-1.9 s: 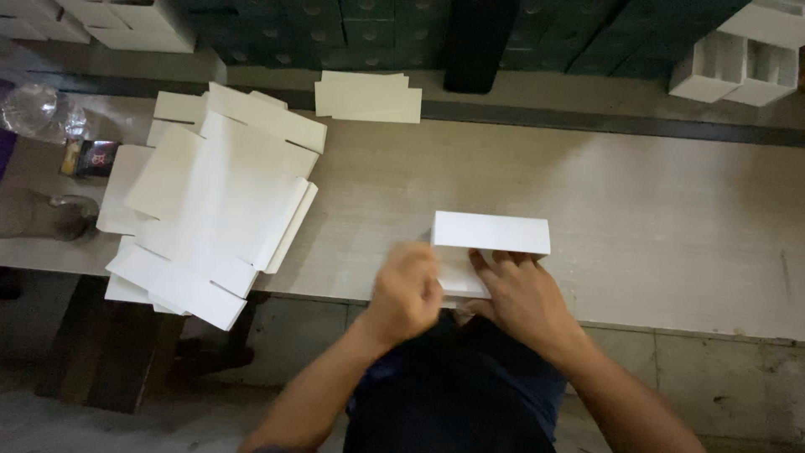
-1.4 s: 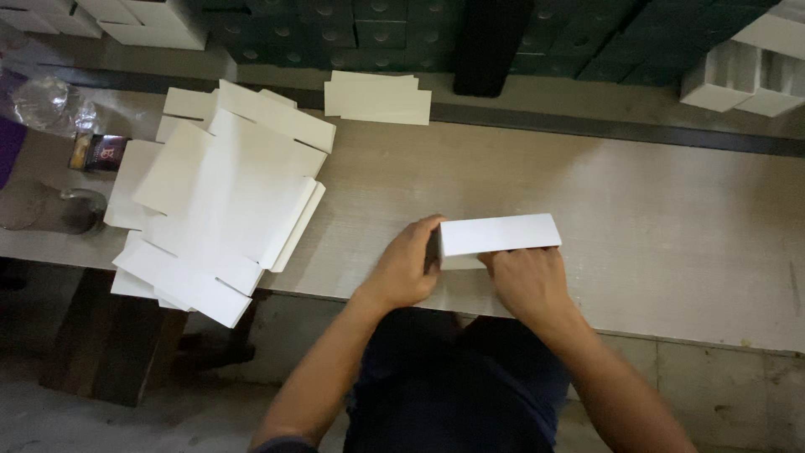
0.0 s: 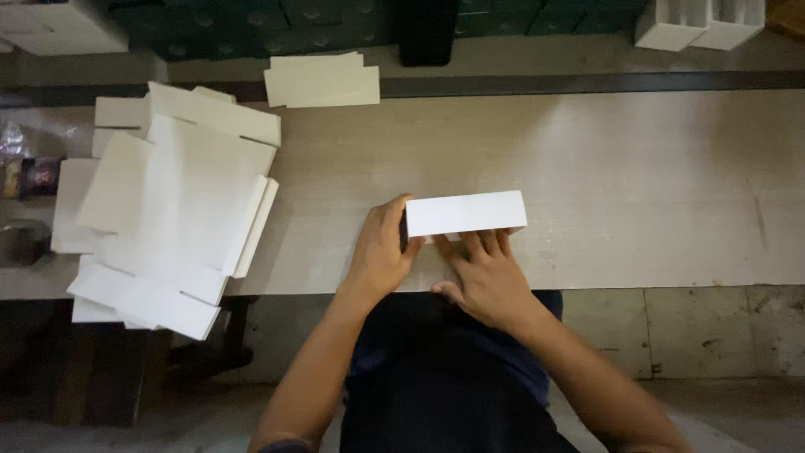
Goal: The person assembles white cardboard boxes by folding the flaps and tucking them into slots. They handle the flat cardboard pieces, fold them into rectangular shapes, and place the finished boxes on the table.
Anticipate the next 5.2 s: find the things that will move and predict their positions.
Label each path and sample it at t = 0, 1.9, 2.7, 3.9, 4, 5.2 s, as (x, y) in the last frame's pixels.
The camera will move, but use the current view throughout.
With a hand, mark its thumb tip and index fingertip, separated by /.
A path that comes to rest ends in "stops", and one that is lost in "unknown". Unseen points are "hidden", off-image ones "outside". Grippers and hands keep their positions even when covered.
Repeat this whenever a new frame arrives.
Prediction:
white cardboard box: (465, 216) (485, 180) (489, 188) (411, 193) stops
left hand: (422, 238)/(413, 196) (438, 241)/(452, 230) (451, 243)/(455, 239) (424, 234)/(429, 224) (422, 232)/(426, 224) (414, 243)/(412, 237)
right hand: (429, 285)/(434, 234) (485, 221)/(483, 196) (482, 231)/(479, 204) (440, 232)/(450, 231) (442, 246)/(447, 236) (447, 254)/(446, 251)

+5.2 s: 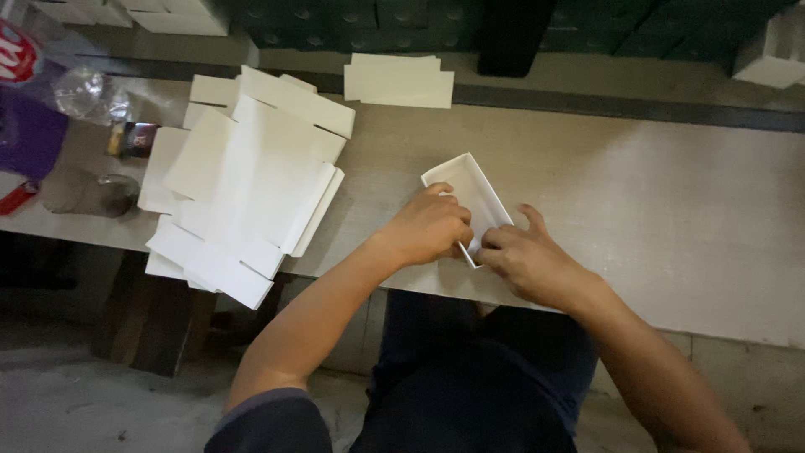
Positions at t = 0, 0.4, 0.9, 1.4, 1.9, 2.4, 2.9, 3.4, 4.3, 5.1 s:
white cardboard box: (468, 205) (467, 206) (461, 205) (460, 221) (453, 231) (453, 225) (454, 225) (454, 225) (462, 225) outside
white cardboard insert card: (399, 84) (399, 84) (399, 84) (399, 84) (394, 84) (410, 98) (484, 218) (465, 227) (474, 228) outside
left hand: (459, 252)/(458, 246) (460, 255)/(459, 247) (456, 250)/(460, 238) (471, 261)/(468, 247) (422, 269)/(407, 199) (418, 259)/(401, 190) (427, 258)/(389, 183) (423, 258)/(391, 182) (431, 258)/(402, 190) (162, 108)/(89, 104)
right hand: (492, 268)/(491, 265) (486, 279)/(483, 264) (480, 267)/(486, 258) (492, 260)/(496, 250) (423, 116)/(417, 87) (448, 102)/(457, 114) (523, 208)/(506, 217) (497, 236)/(484, 235) (430, 260)/(417, 232) (418, 205)/(410, 190)

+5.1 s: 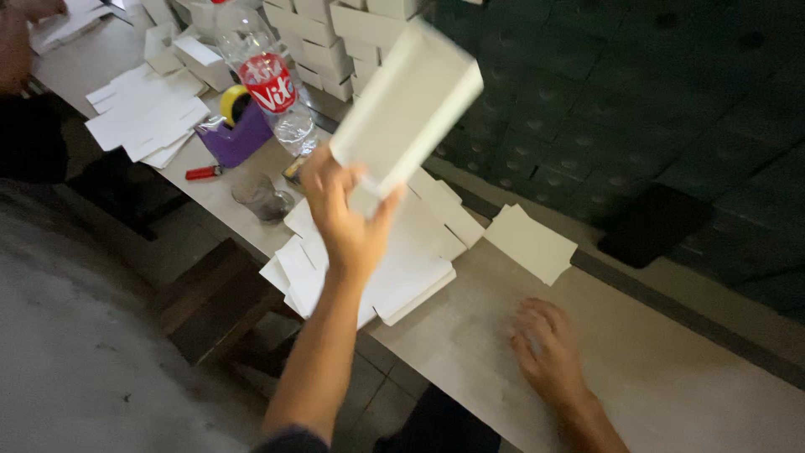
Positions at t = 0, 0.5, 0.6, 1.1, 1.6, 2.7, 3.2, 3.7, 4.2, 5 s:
left hand: (402, 188)/(367, 169) outside unknown
right hand: (516, 331)/(516, 315) (520, 332)/(513, 320) (519, 332)/(514, 320) (517, 327)/(512, 315) (517, 328)/(511, 317) (536, 325)/(535, 314) (552, 322)/(553, 315) (550, 327)/(550, 320) (549, 324)/(547, 318) outside

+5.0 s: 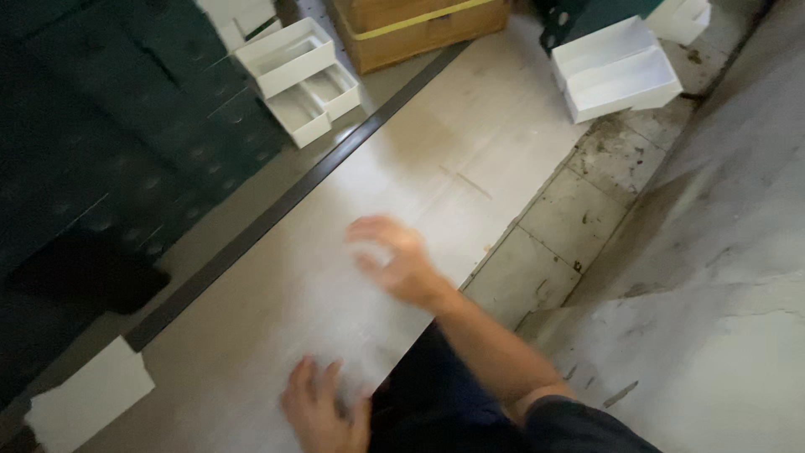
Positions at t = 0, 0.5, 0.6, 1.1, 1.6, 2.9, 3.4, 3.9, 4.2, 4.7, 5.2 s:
white cardboard box: (606, 50) (606, 50) (606, 50) (534, 94) (444, 137) (444, 137) (429, 163) (337, 282) (341, 270) (311, 293) (311, 293)
white cardboard box: (623, 88) (642, 74) (643, 72) (583, 109) (494, 147) (492, 155) (473, 158) (351, 243) (345, 235) (333, 252) (333, 252)
white cardboard box: hidden hidden hidden (654, 57) (654, 57) (555, 133) (517, 120) (342, 177) (346, 173) stops
white cardboard insert card: (91, 396) (91, 396) (91, 396) (91, 396) (91, 396) (91, 396) (91, 396) (91, 396) (91, 396) (95, 388) (191, 378)
left hand: (368, 394)/(338, 364) (445, 344)/(403, 303) (445, 343)/(401, 302) (439, 341)/(397, 299) (434, 339)/(394, 303) (442, 341)/(406, 301) (385, 396)/(364, 360) (325, 438)/(300, 409) (277, 447)/(251, 425) (129, 395)/(25, 426) (121, 427)/(112, 422)
right hand: (355, 254)/(349, 240) (556, 82)/(585, 64) (553, 83)/(584, 67) (518, 126)/(529, 130) (540, 102)/(552, 83) (470, 122)/(510, 117) (447, 159)/(457, 151) (338, 268)/(312, 236) (328, 257)/(316, 222) (304, 395)/(289, 385) (286, 389)/(269, 369)

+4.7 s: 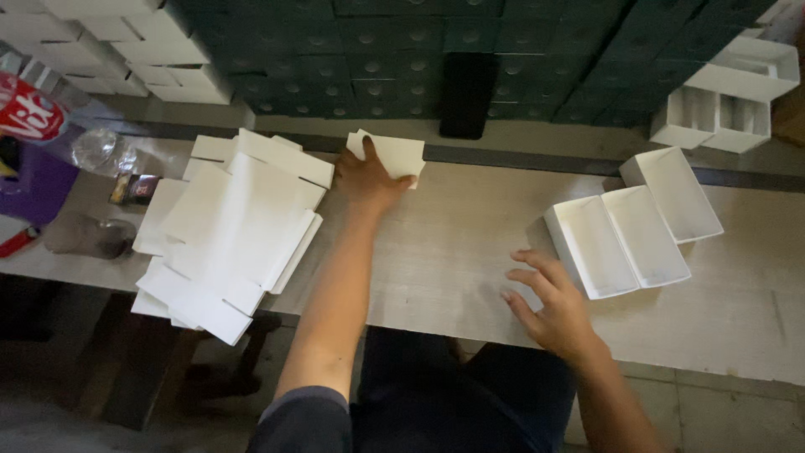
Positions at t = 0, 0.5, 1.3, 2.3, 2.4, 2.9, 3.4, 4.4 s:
white cardboard insert card: (387, 156) (441, 206) (604, 252) (586, 242) stops
white cardboard insert card: hidden (391, 152) (391, 152) (402, 166) (397, 163) (502, 236) (668, 240) (689, 196)
white cardboard insert card: hidden hidden (375, 149) (416, 155) (424, 155) (546, 210) (478, 245) (647, 222)
left hand: (411, 179)/(361, 139) (408, 190)/(403, 183) (426, 180)/(413, 160) (387, 162)/(351, 129) (382, 157)/(357, 134) (480, 233)/(456, 219) (440, 250)/(434, 243) (489, 269)/(482, 238)
right hand: (506, 291)/(509, 276) (506, 275)/(516, 252) (610, 294)/(627, 275) (558, 287)/(581, 260) (552, 288)/(572, 262) (528, 258)/(575, 232) (694, 273)/(716, 269) (662, 264)/(664, 243)

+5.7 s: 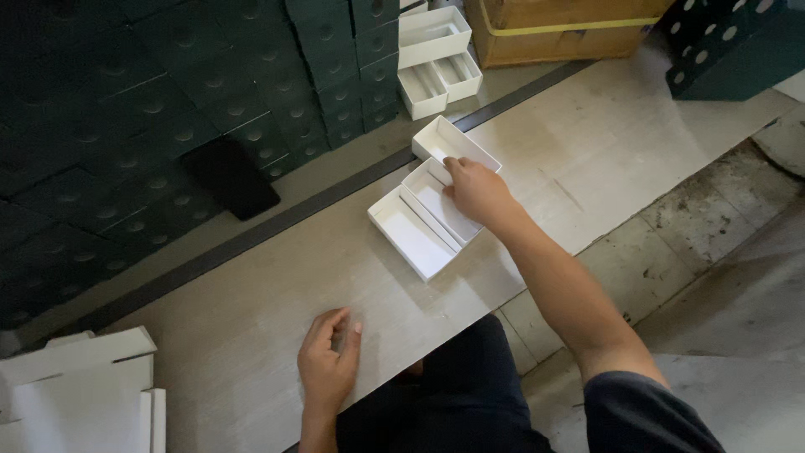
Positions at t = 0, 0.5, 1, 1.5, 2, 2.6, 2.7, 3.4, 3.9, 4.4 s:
white cardboard box: (413, 234) (413, 234) (413, 234) (413, 234) (405, 229) (628, 62) (642, 65) (656, 65) hidden hidden
white cardboard box: (440, 201) (443, 197) (572, 128) (617, 119) (625, 111) (625, 111) (625, 111) (625, 111) hidden hidden
white cardboard box: (455, 146) (480, 158) (568, 85) (589, 82) (595, 77) (595, 77) (595, 77) (595, 77) hidden hidden
white cardboard insert card: (413, 237) (413, 237) (413, 237) (413, 237) (406, 231) (630, 64) (644, 68) (657, 63) hidden hidden
white cardboard insert card: (447, 150) (476, 157) (557, 92) (586, 88) (604, 80) hidden hidden hidden hidden hidden
white cardboard insert card: (440, 204) (443, 200) (560, 131) (610, 121) (626, 114) (626, 114) (626, 114) (626, 114) hidden hidden
left hand: (356, 327)/(349, 313) (358, 327)/(351, 312) (359, 324)/(350, 319) (355, 316)/(348, 316) (355, 312)/(347, 313) (358, 310)/(350, 310) (359, 310)/(350, 311) (357, 309)/(349, 309) (318, 341)/(310, 331) outside
right hand: (451, 188)/(449, 167) (456, 185)/(468, 182) (572, 102)/(566, 102) (608, 97)/(600, 82) (439, 271)/(423, 258) (638, 103)/(627, 107) (653, 103)/(644, 101) (679, 107)/(670, 77) (328, 279)/(312, 275) (294, 312)/(279, 313)

